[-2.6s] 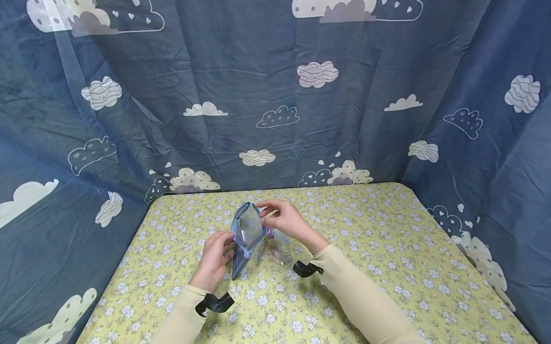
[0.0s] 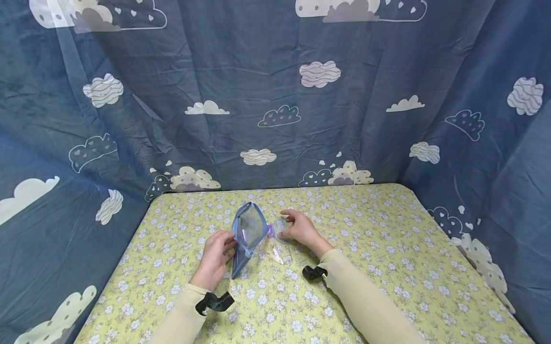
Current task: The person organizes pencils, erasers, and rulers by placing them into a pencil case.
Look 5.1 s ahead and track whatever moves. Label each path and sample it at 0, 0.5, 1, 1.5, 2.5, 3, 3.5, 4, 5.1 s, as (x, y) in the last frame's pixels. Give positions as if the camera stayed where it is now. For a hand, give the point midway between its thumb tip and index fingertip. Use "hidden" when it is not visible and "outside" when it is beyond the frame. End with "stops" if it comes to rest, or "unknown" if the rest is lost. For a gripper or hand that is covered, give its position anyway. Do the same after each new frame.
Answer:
translucent protractor: (281, 228) (280, 228) (281, 226) (282, 226) (285, 226) (285, 221) (283, 215) (279, 215) (258, 220)
right hand: (287, 222) (286, 223) (286, 223) (291, 219) (294, 216) (294, 211) (293, 205) (289, 205) (269, 210)

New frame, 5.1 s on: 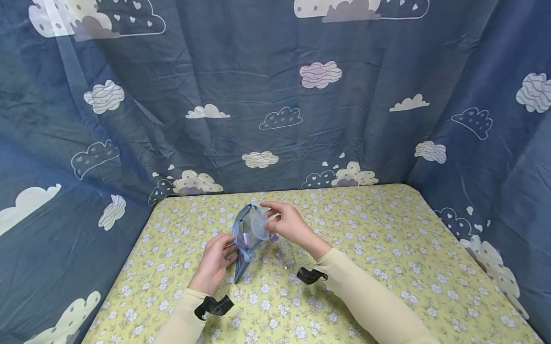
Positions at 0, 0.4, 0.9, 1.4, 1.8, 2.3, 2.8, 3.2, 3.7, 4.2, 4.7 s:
translucent protractor: (259, 224) (252, 229) (246, 232) (247, 233) hidden hidden hidden hidden hidden hidden hidden
right hand: (271, 214) (263, 219) (258, 220) (260, 217) (265, 212) (276, 215) (282, 229) (282, 237) (280, 244) (278, 248) (278, 250)

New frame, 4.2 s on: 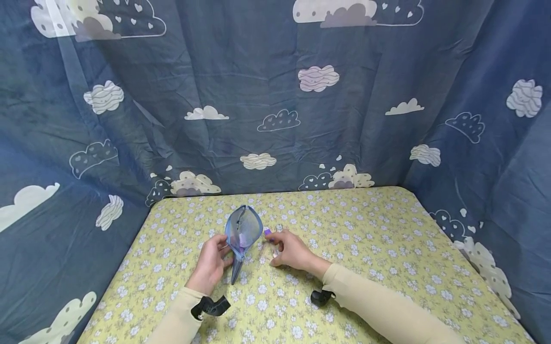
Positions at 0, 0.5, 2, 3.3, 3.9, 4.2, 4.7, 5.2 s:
clear pinkish triangle ruler: (270, 254) (272, 253) (279, 248) (284, 232) (278, 222) (271, 217) (257, 219) (249, 226)
right hand: (275, 249) (275, 250) (286, 240) (291, 220) (285, 212) (280, 209) (268, 211) (260, 215)

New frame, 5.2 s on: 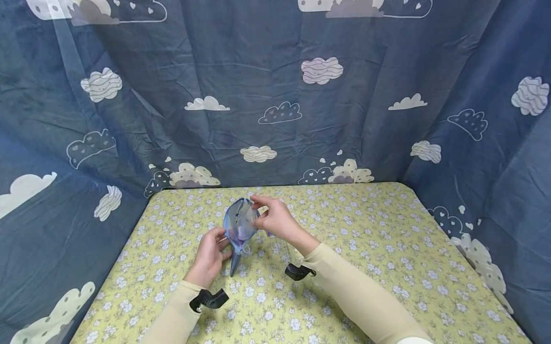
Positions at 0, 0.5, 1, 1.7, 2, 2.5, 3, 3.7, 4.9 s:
right hand: (261, 209) (254, 216) (262, 207) (271, 202) (277, 206) (286, 225) (288, 232) stops

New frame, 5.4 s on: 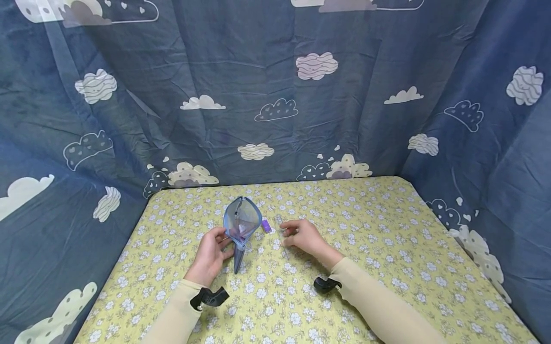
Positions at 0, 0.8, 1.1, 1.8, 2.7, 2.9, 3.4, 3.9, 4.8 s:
clear straight ruler: (283, 237) (289, 234) (292, 231) (292, 225) (290, 219) (289, 218) (282, 212) (270, 212) (255, 222)
right hand: (289, 234) (297, 227) (298, 223) (300, 217) (300, 211) (299, 209) (293, 205) (281, 206) (267, 215)

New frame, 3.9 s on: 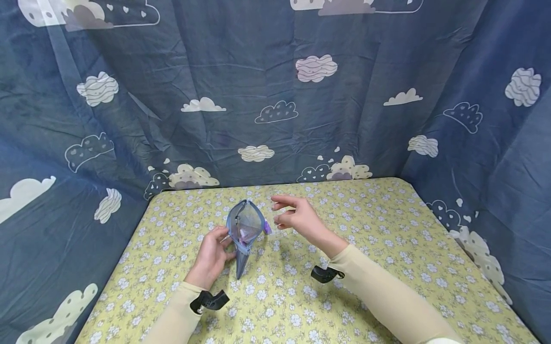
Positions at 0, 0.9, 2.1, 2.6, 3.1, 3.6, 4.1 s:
clear straight ruler: (270, 213) (255, 224) (249, 232) (249, 231) hidden hidden hidden
right hand: (281, 208) (267, 217) (259, 220) (261, 216) (269, 208) (277, 201) (279, 206)

